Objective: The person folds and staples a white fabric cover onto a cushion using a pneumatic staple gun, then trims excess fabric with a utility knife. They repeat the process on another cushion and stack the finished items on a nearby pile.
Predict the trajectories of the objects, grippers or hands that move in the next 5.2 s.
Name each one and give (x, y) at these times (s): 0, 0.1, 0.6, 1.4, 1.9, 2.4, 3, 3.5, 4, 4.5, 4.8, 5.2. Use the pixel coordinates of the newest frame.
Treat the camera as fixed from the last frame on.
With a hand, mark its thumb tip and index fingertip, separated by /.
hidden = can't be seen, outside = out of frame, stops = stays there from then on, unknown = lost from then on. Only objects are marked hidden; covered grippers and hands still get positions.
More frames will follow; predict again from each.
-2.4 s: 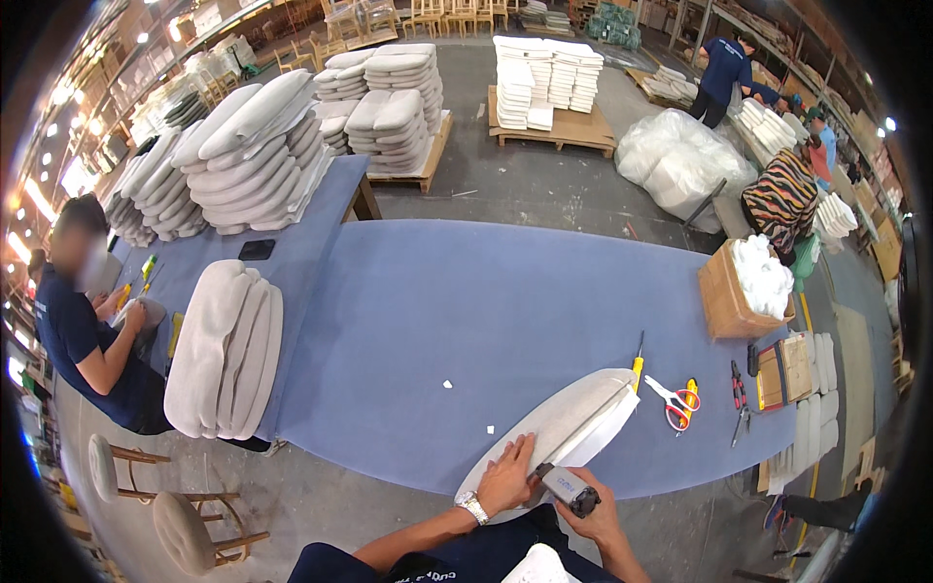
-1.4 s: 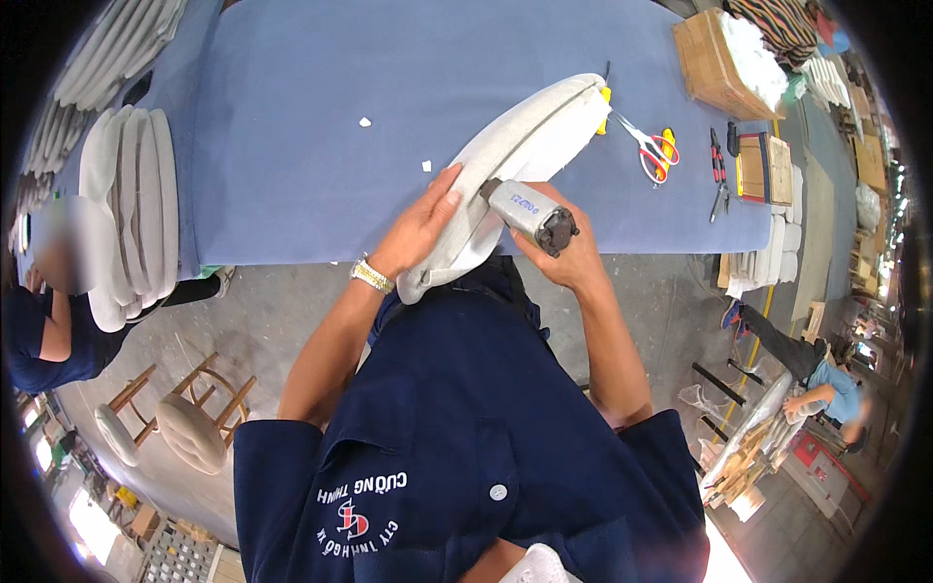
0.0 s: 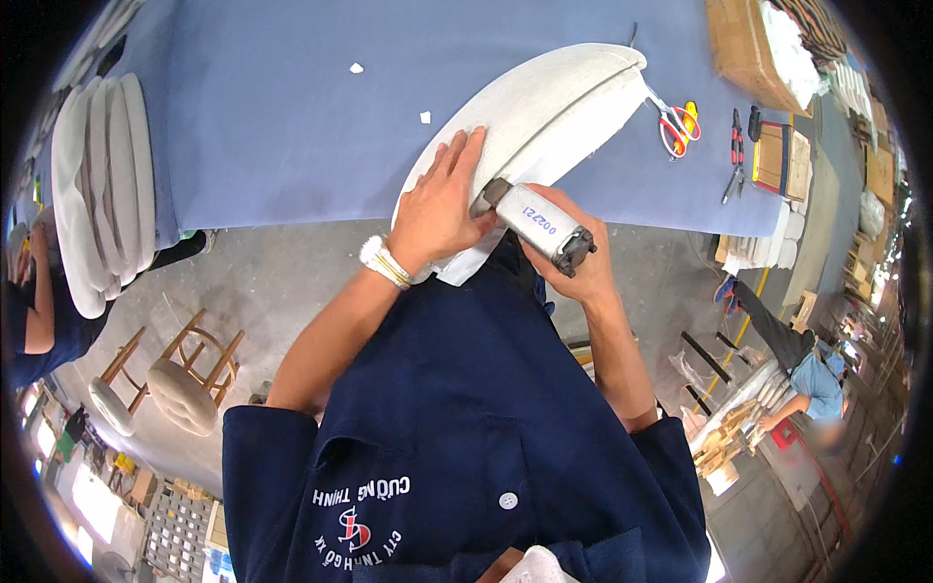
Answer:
silver pneumatic staple gun: (539, 226) (537, 225) (534, 233) (521, 236) (510, 228) (500, 236) (483, 244) (495, 250) (492, 257) (487, 264) (480, 276) (493, 284)
left hand: (489, 218)/(474, 130) (481, 228)/(466, 135) (476, 219)/(444, 148) (474, 220)/(445, 149) (459, 221)/(423, 153) (456, 223)/(425, 156) (450, 230)/(425, 155) (454, 235)/(425, 161) (450, 239)/(430, 164) (443, 246)/(429, 166) (443, 248)/(433, 172) (440, 247)/(432, 175)
right hand: (524, 242)/(525, 190) (521, 240)/(524, 187) (519, 251)/(519, 196) (506, 254)/(505, 199) (496, 242)/(496, 194) (489, 247)/(486, 196) (479, 257)/(471, 203) (485, 262)/(478, 210) (483, 268)/(476, 218) (480, 275)/(471, 224) (475, 286)/(467, 236) (500, 302)/(478, 239)

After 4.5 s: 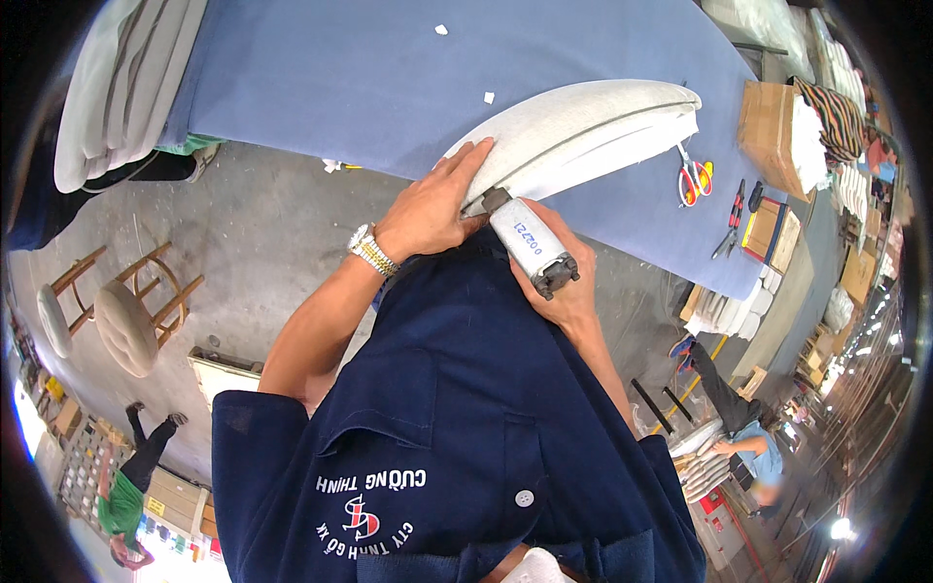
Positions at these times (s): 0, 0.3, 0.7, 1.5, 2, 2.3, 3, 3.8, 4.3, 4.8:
light gray upholstered cushion: (571, 137) (568, 143) (580, 141) (546, 167) (542, 170) (538, 111) (601, 111) (597, 109) stops
silver pneumatic staple gun: (531, 242) (520, 252) (524, 263) (646, 202) stops
yellow utility knife: (704, 178) (704, 178) (704, 178) (704, 178) (704, 178) (704, 178) (677, 177) (720, 155) (744, 125) (694, 29)
left hand: (473, 221)/(487, 139) (471, 223)/(488, 146) (469, 222)/(486, 149) (490, 249)/(430, 226) (449, 281)/(416, 255) (485, 153)/(459, 121) (613, 132)/(578, 108) outside outside outside/(562, 5)
right hand: (513, 254)/(521, 202) (505, 264)/(513, 212) (524, 286)/(522, 218) (656, 152)/(659, 136) (605, 93)/(601, 91) (620, 162)/(588, 146) (685, 155)/(692, 167) (722, 147)/(729, 148) (734, 113)/(742, 103) (644, 8)/outside

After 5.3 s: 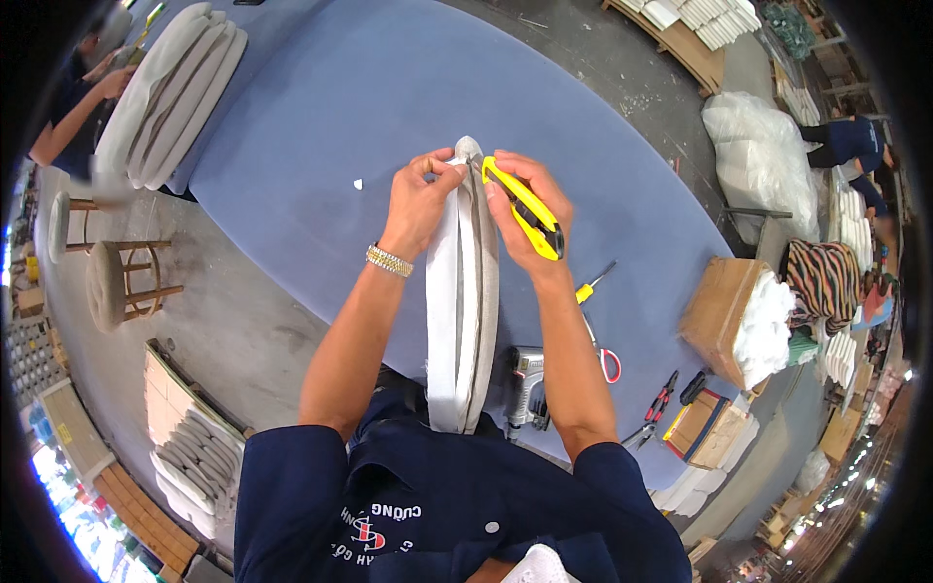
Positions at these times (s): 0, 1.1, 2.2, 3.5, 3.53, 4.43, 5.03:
light gray upholstered cushion: (462, 287) (462, 290) (483, 320) (476, 290) (473, 289) (471, 289) (480, 293)
yellow utility knife: (523, 208) (509, 230) (521, 366) (533, 454) (534, 453) (534, 434) (529, 460)
thin fabric strip: hidden hidden (480, 257) (481, 368) (478, 367) (479, 351) (472, 357)
left hand: (461, 169)/(456, 181) (462, 167)/(455, 181) (481, 178)/(480, 191) (486, 360)/(482, 336) (485, 364)/(478, 338) (482, 351)/(480, 345) (475, 350)/(488, 345)
right hand: (493, 186)/(502, 167) (488, 203)/(494, 188) (495, 332)/(507, 320) (506, 424)/(516, 413) (506, 424)/(516, 413) (510, 400)/(519, 392) (506, 430)/(516, 424)

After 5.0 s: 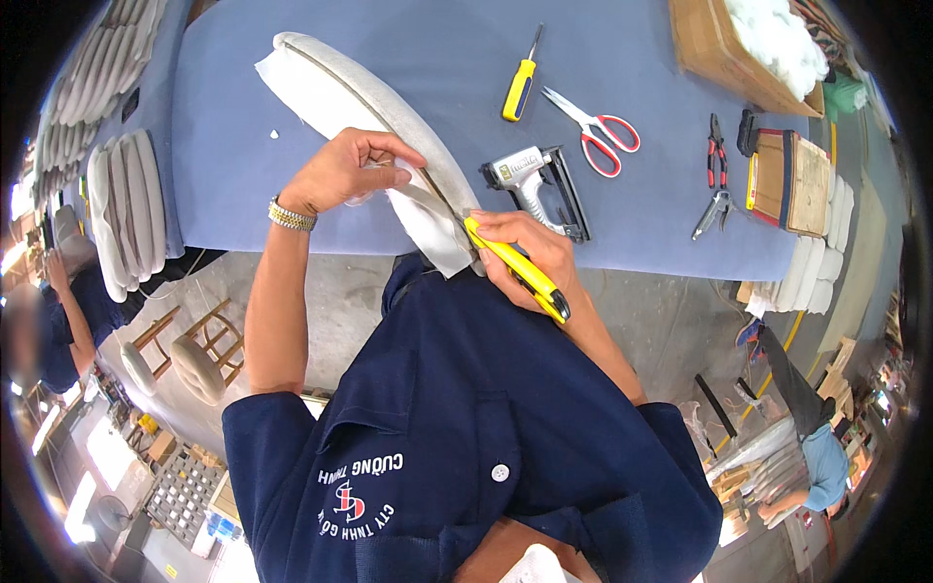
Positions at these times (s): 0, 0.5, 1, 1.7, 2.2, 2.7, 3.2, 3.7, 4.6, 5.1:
light gray upholstered cushion: (382, 131) (385, 135) (390, 156) (371, 139) (374, 138) (360, 136) (373, 128) stops
yellow utility knife: (519, 271) (526, 293) (527, 302) (646, 170) stops
thin fabric strip: (408, 191) (408, 200) (407, 193) (365, 176) (382, 160) (326, 177) (310, 333) (330, 256) hidden hidden
left hand: (404, 183)/(418, 171) (404, 181)/(425, 167) (403, 120)/(417, 106) (308, 158)/(293, 135) (417, 146)/(418, 127) (325, 187)/(332, 174) (287, 330)/(294, 316) (316, 366)/(316, 359) (309, 308)/(310, 301) (356, 320)/(358, 319)
right hand: (488, 248)/(486, 234) (496, 277)/(494, 260) (498, 284)/(493, 268) (651, 191)/(676, 181) (422, 190)/(431, 117) (357, 179)/(344, 152) (318, 349)/(306, 319) (322, 255)/(327, 253) (360, 158)/(355, 149) (281, 140)/(279, 137)

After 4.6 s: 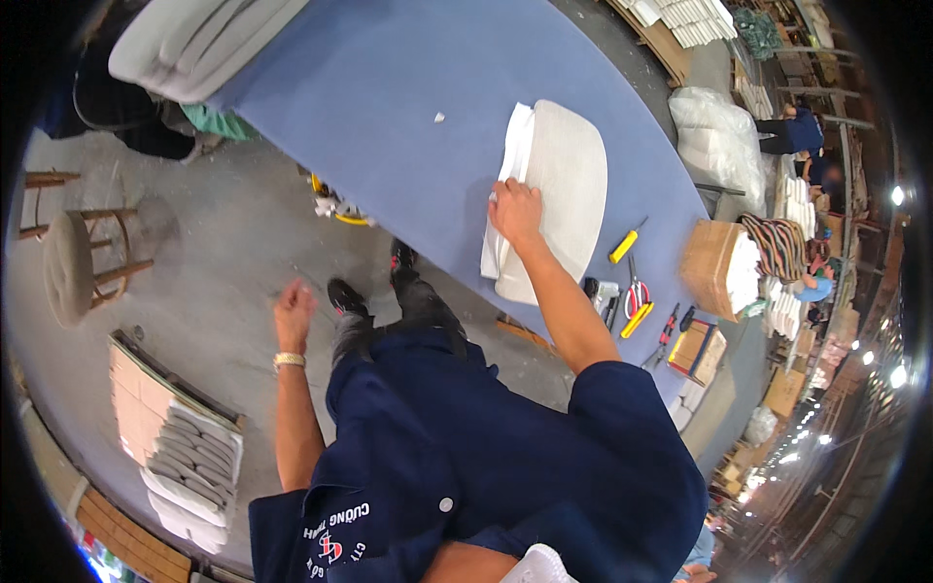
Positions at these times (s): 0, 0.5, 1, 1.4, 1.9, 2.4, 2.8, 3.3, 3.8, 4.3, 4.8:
light gray upholstered cushion: (551, 197) (551, 197) (551, 197) (551, 197) (551, 197) (551, 197) (551, 197) (551, 197) (562, 174) (574, 181) (561, 185)
silver pneumatic staple gun: (602, 297) (602, 297) (602, 297) (602, 297) (602, 297) (601, 303) (630, 288) (637, 297) stops
yellow-handled screwdriver: (624, 245) (624, 245) (624, 245) (624, 245) (624, 245) (624, 245) (624, 245) (625, 259) (643, 259) stops
left hand: (306, 293)/(301, 284) (330, 331)/(324, 331) (294, 341)/(291, 341) (242, 389)/(244, 386) (269, 313)/(272, 312) (348, 226)/(350, 223) (430, 216)/(425, 217) (433, 212)/(430, 220) (510, 169)/(493, 169) (556, 182)/(540, 163) (541, 196)/(528, 178)
right hand: (494, 201)/(496, 192) (446, 124)/(445, 119) (401, 182)/(400, 174) (361, 220)/(367, 214) (430, 363)/(432, 366) (573, 314)/(593, 308) (603, 298)/(619, 296) (624, 237)/(629, 230) (585, 219)/(594, 202) (566, 219)/(594, 187) (537, 296)/(563, 259)

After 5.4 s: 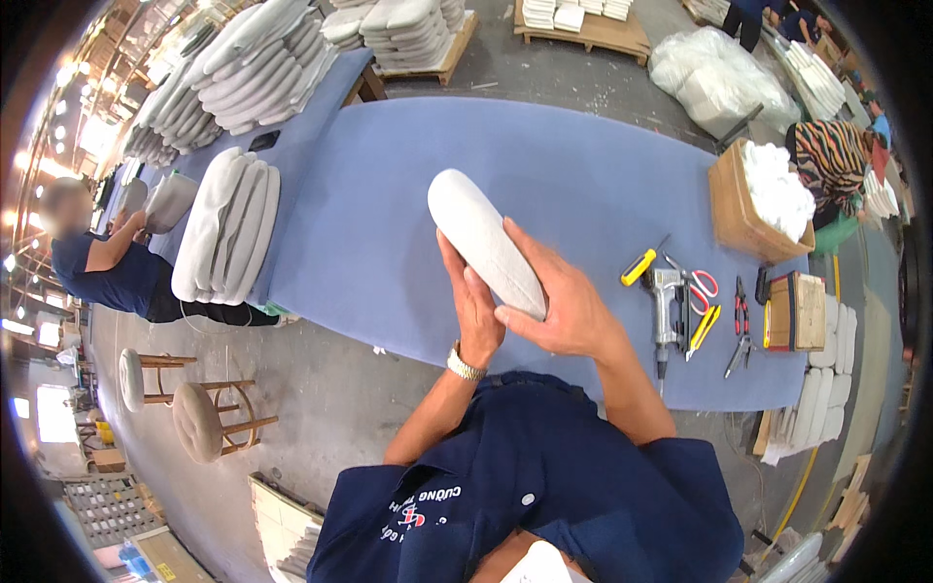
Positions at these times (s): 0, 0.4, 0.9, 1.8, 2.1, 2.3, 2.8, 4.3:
light gray upholstered cushion: (484, 240) (511, 240) (431, 211) (361, 231) (361, 245) (370, 253) (365, 272) (516, 317)
left hand: (467, 270)/(442, 225) (514, 233)/(497, 181) (322, 204)/(357, 175) (249, 277)/(266, 250) (254, 305)/(268, 274) (258, 322)/(271, 289) (287, 352)/(292, 328) (418, 339)/(432, 337)
right hand: (501, 316)/(513, 222) (535, 283)/(531, 203) (481, 233)/(480, 184) (422, 213)/(418, 184) (462, 194)/(466, 170) (482, 191)/(488, 171) (435, 193)/(424, 174) (618, 239)/(604, 242)

